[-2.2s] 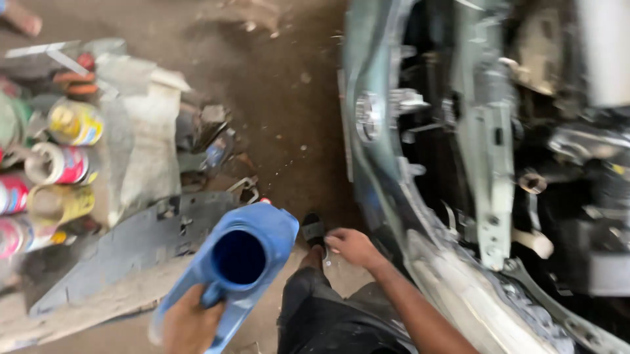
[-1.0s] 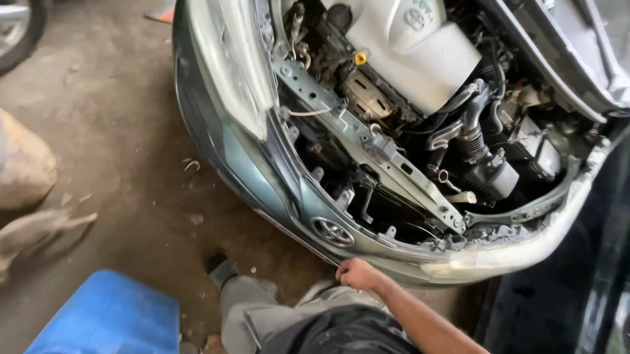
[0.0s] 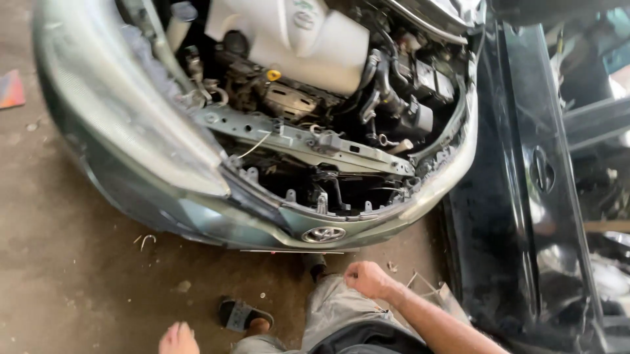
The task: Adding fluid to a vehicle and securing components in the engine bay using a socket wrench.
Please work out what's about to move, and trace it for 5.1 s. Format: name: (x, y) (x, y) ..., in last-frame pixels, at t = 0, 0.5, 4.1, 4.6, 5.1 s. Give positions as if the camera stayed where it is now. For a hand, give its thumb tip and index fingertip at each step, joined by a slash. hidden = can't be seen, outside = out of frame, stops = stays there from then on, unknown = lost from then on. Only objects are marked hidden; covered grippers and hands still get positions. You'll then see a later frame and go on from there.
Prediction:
right hand: (349, 280)/(346, 278) (374, 169)/(383, 158) (372, 158)/(381, 151) (375, 157)/(383, 149) (375, 157)/(385, 146)

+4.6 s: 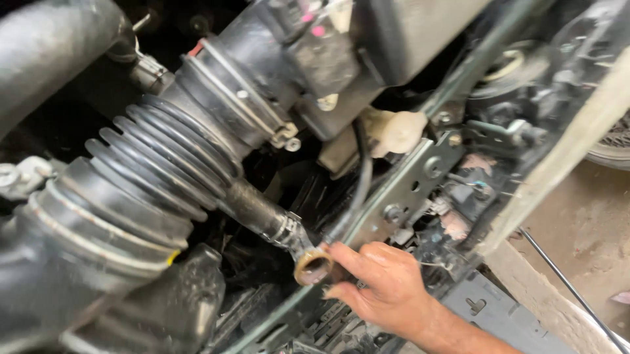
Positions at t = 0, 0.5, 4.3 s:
right hand: (326, 294)/(329, 246) (327, 322)/(329, 267) outside

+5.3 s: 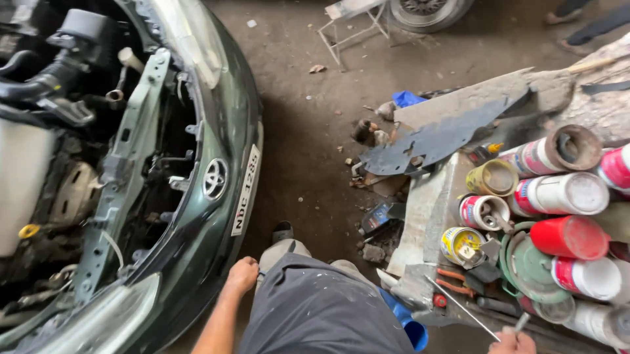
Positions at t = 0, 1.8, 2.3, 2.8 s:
metal T-handle socket wrench: (477, 321) (363, 272) (358, 254) (346, 242)
left hand: (258, 262)/(256, 263) (357, 270)/(358, 274) (338, 241)/(337, 242) (356, 227)/(357, 229)

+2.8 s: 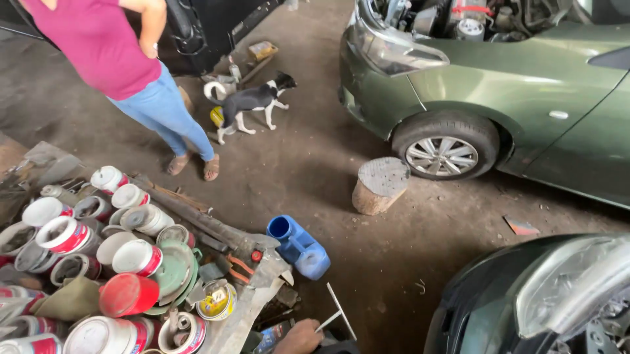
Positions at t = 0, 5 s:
left hand: (322, 334)/(319, 331) (275, 285)/(281, 280)

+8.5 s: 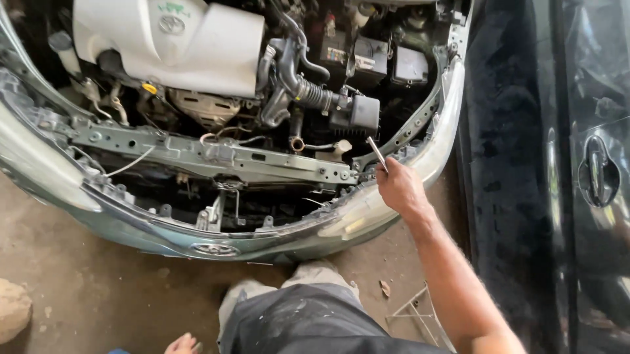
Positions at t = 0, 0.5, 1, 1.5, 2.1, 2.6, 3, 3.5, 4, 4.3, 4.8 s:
metal T-handle socket wrench: (378, 157) (390, 147) (379, 132) (385, 137) (393, 143) (402, 143) (405, 156) (409, 171) (397, 147) (391, 150) (400, 152)
left hand: (193, 326)/(200, 328) (220, 309)/(217, 312) (280, 200)/(272, 193) (405, 124)/(393, 134) (378, 152)/(377, 153) (408, 178)/(398, 161) (414, 170)/(394, 163) (406, 172)/(384, 159) (397, 167)/(393, 161) (392, 158)/(393, 159) (395, 162)/(393, 163)
right hand: (381, 170)/(384, 170) (388, 157)/(390, 158) (379, 146)/(386, 145) (382, 161)/(373, 151) (397, 151)/(396, 132) (389, 113)/(387, 110) (376, 118)/(373, 115) (364, 142)/(365, 106) (384, 179)/(375, 164) (413, 169)/(406, 154) (390, 125)/(388, 133)

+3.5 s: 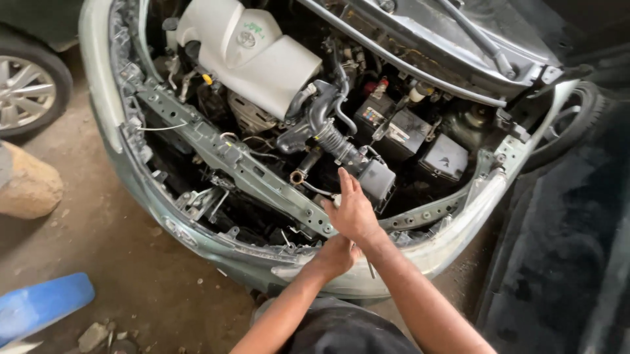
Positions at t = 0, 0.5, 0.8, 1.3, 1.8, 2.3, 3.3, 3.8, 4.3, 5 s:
metal T-handle socket wrench: (362, 254) (366, 224) (358, 224) (368, 230) (362, 224) (368, 240) (358, 223) (363, 221) (363, 225) (365, 237)
left hand: (366, 254)/(356, 231) (364, 245)/(365, 237) (360, 233)/(361, 234) (361, 238)/(360, 238) (361, 234)/(357, 233) (354, 240)/(354, 235) (351, 231)/(351, 231) (348, 229)/(347, 229) (357, 242)/(354, 230) (349, 235)/(349, 235)
right hand: (324, 201)/(339, 168) (326, 247)/(323, 227) (364, 253)/(365, 235) (366, 199)/(363, 205) (352, 253)/(361, 231) (370, 201)/(367, 204) (352, 248)/(354, 228) (372, 198)/(363, 199) (324, 253)/(322, 237) (374, 203)/(369, 215)

